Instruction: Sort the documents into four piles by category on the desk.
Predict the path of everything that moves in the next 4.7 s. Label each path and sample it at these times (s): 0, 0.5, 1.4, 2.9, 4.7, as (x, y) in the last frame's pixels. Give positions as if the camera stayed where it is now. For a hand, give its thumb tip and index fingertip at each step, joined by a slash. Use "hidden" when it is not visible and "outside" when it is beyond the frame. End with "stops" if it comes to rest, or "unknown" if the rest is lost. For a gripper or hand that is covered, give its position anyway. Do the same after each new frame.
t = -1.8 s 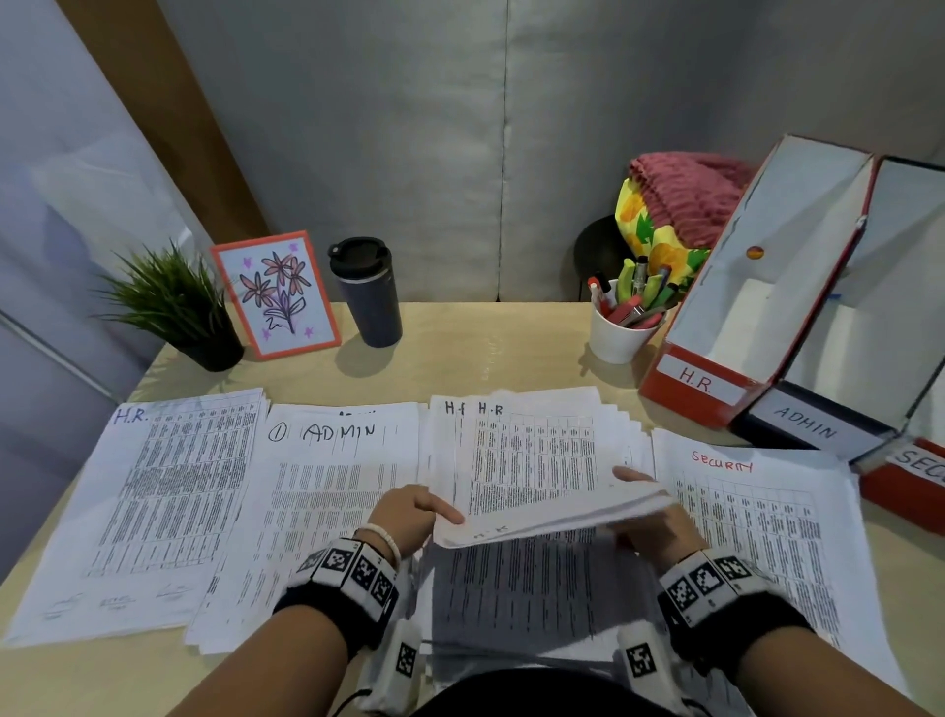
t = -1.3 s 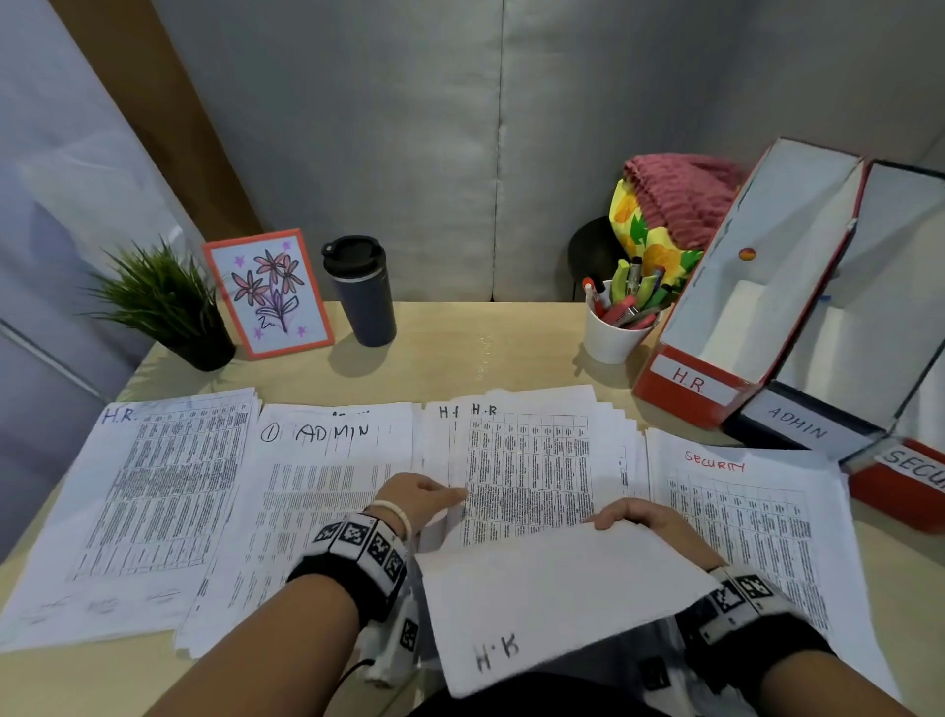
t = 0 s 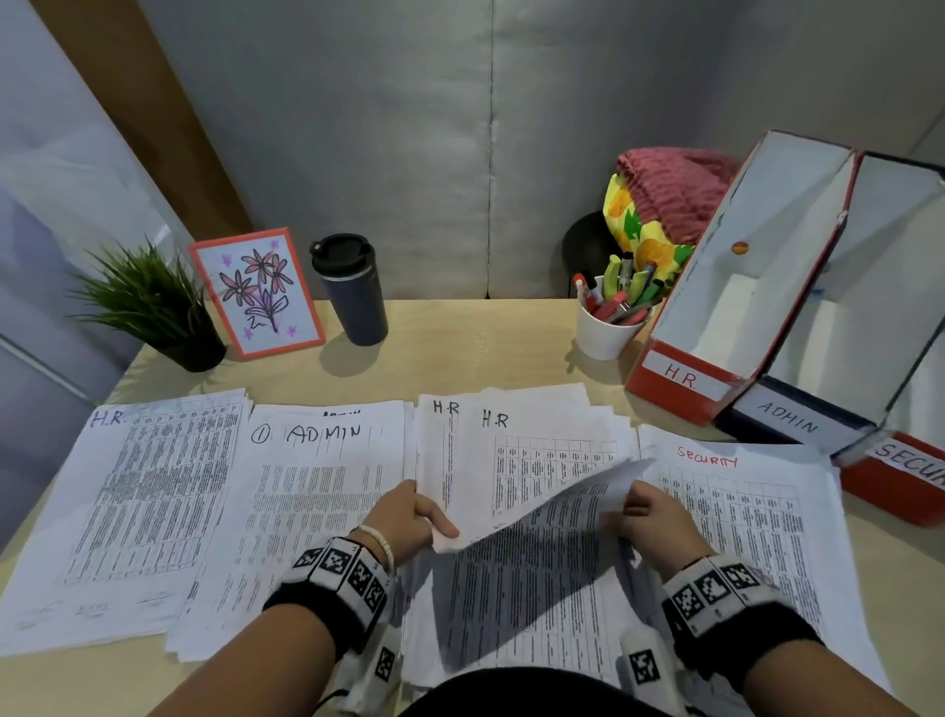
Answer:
H.R printed sheets: (534, 547) (563, 583) (539, 536) (544, 456) (130, 508)
left hand: (417, 525)/(440, 514) (461, 493)/(450, 506) (468, 475)/(459, 472) (480, 496)/(472, 488) unknown
right hand: (616, 523)/(604, 505) (618, 545)/(611, 533) (617, 496)/(612, 495) (607, 499)/(601, 482) unknown

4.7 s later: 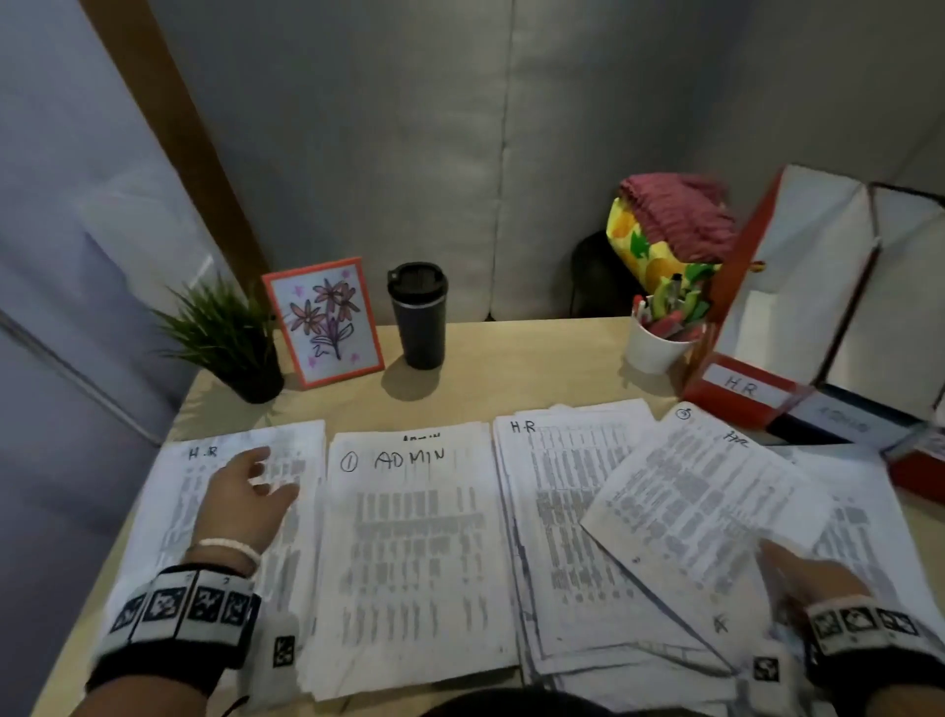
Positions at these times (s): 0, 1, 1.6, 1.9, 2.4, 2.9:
HR sheets with circled number: hidden (772, 582) (625, 539) (607, 540) (624, 561) (652, 570)

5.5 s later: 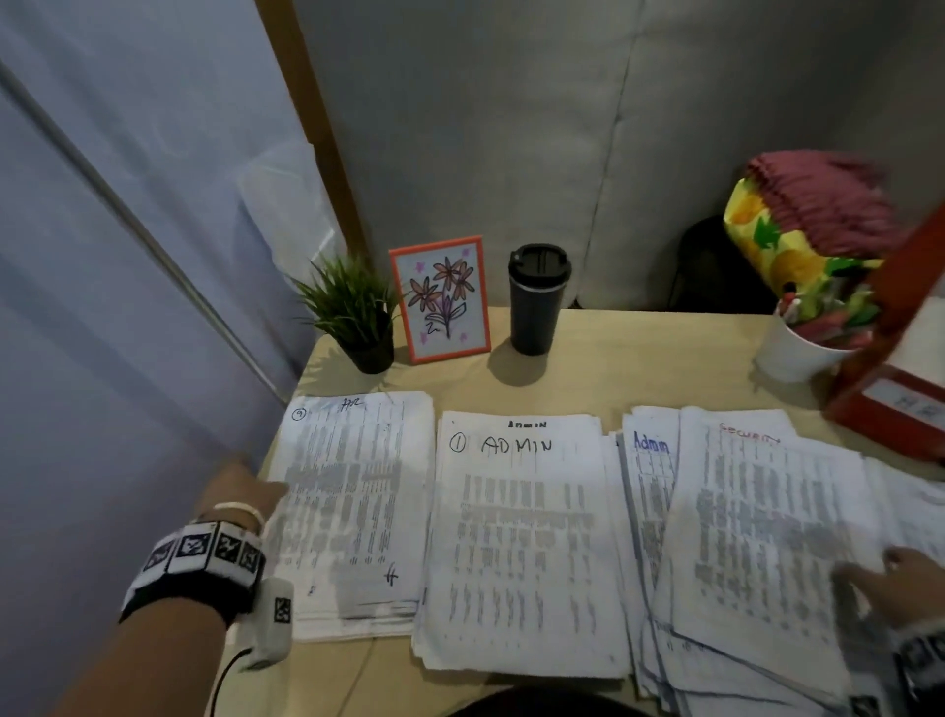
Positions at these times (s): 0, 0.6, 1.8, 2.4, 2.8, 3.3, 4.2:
SECURITY printed sheets: (765, 540) (760, 551) (885, 520) (759, 552) (760, 559) (780, 577) (786, 555)

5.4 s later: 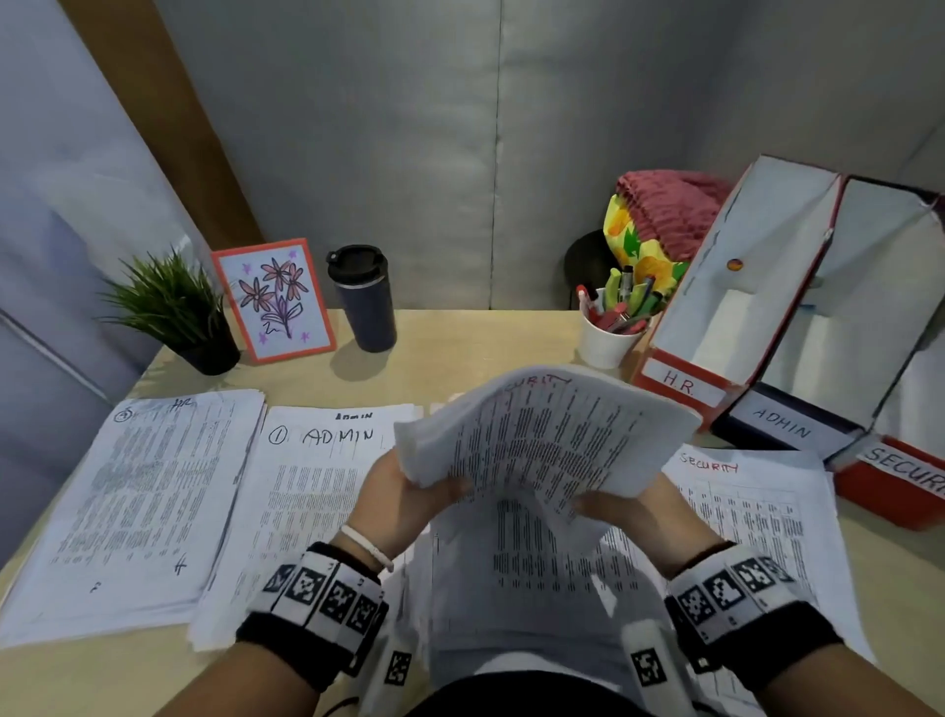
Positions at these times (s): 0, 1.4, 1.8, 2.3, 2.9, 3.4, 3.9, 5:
SECURITY printed sheets: (539, 451) (813, 560) (790, 544) stops
SECURITY printed sheets: (532, 562) (532, 562) (532, 562) (532, 562) (555, 523) (670, 470) (578, 488) (542, 507)
left hand: (478, 481)/(462, 438) (663, 534)/(650, 508) (602, 503)/(599, 481) (454, 515)/(445, 495) (462, 510)/(413, 482) (438, 513)/(414, 491) (423, 498)/(416, 490) (448, 531)/(443, 504)
right hand: (573, 502)/(566, 457) (873, 576)/(862, 573) (816, 549)/(840, 522) (603, 522)/(629, 508) (606, 531)/(618, 525) (700, 518)/(696, 518) (649, 530)/(634, 512) (608, 491)/(619, 504)

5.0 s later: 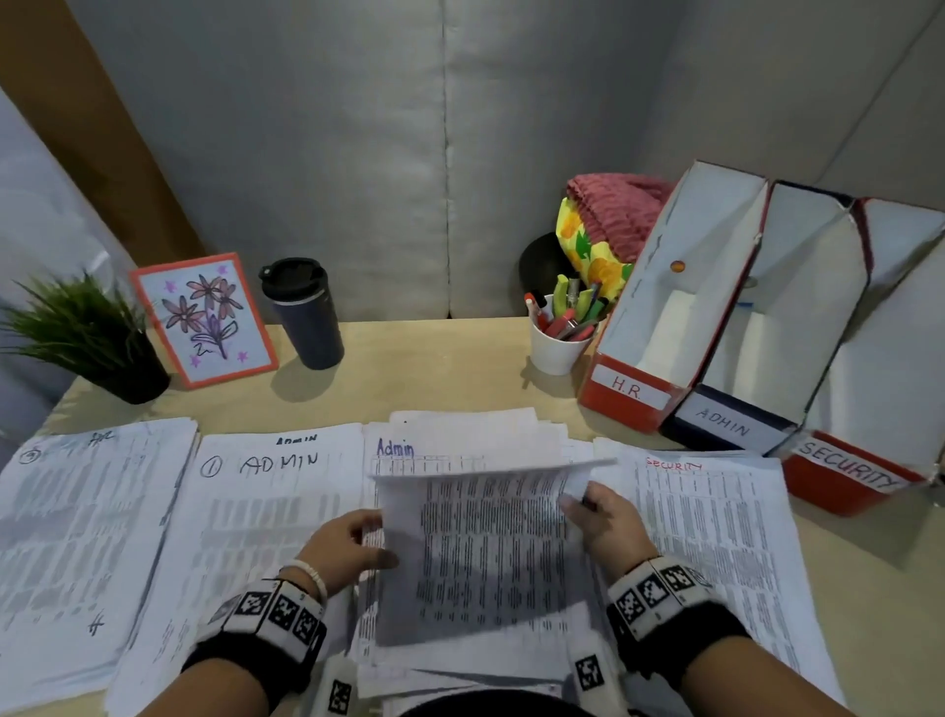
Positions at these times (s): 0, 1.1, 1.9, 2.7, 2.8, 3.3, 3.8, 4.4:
SECURITY printed sheets: (484, 535) (715, 563) stops
Admin sheets with blue heading: (443, 451) (473, 552) (495, 597) (474, 573) (476, 571) (477, 577) (485, 577) (489, 622)
left hand: (399, 558)/(393, 529) (391, 541)/(374, 521) (362, 560)/(383, 541) (397, 549)/(382, 538) (399, 539)/(378, 537) (378, 562)/(383, 536) (358, 582)/(378, 579) (421, 524)/(387, 517)
right hand: (561, 503)/(571, 517) (779, 530)/(820, 515) (551, 549)/(547, 543) (567, 534)/(576, 535) (575, 542)/(573, 534) (574, 558)/(568, 549) (547, 534)/(560, 523) (563, 561)/(566, 558)

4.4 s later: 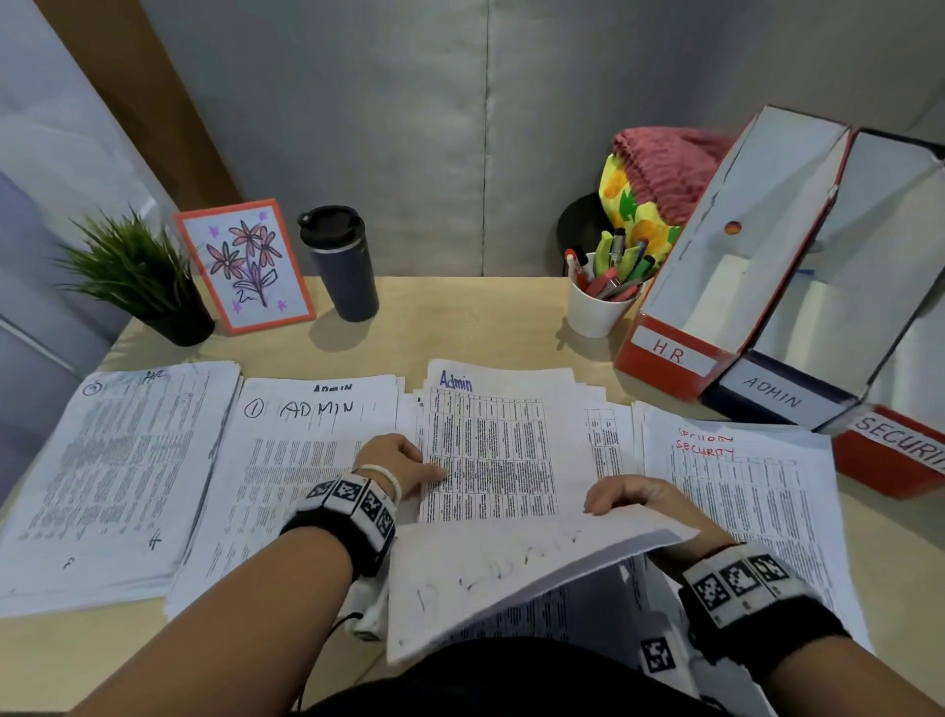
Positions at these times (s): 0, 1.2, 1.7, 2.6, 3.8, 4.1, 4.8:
Admin sheets with blue heading: (517, 565) (540, 402) (530, 399) (282, 484) stops
ADMIN sheet with black heading: hidden (523, 561) (523, 561) (523, 561) (507, 487) (597, 446) (509, 460)
left hand: (450, 473)/(418, 465) (457, 420)/(464, 395) (435, 431)/(441, 415) (221, 488)/(192, 468) (429, 470)/(408, 467) (418, 467)/(396, 464) (447, 444)/(430, 451)
right hand: (593, 516)/(595, 514) (621, 407)/(644, 354) (608, 449)/(591, 418) (379, 493)/(384, 491) (578, 480)/(585, 476) (665, 453)/(663, 454) (586, 464)/(573, 456)

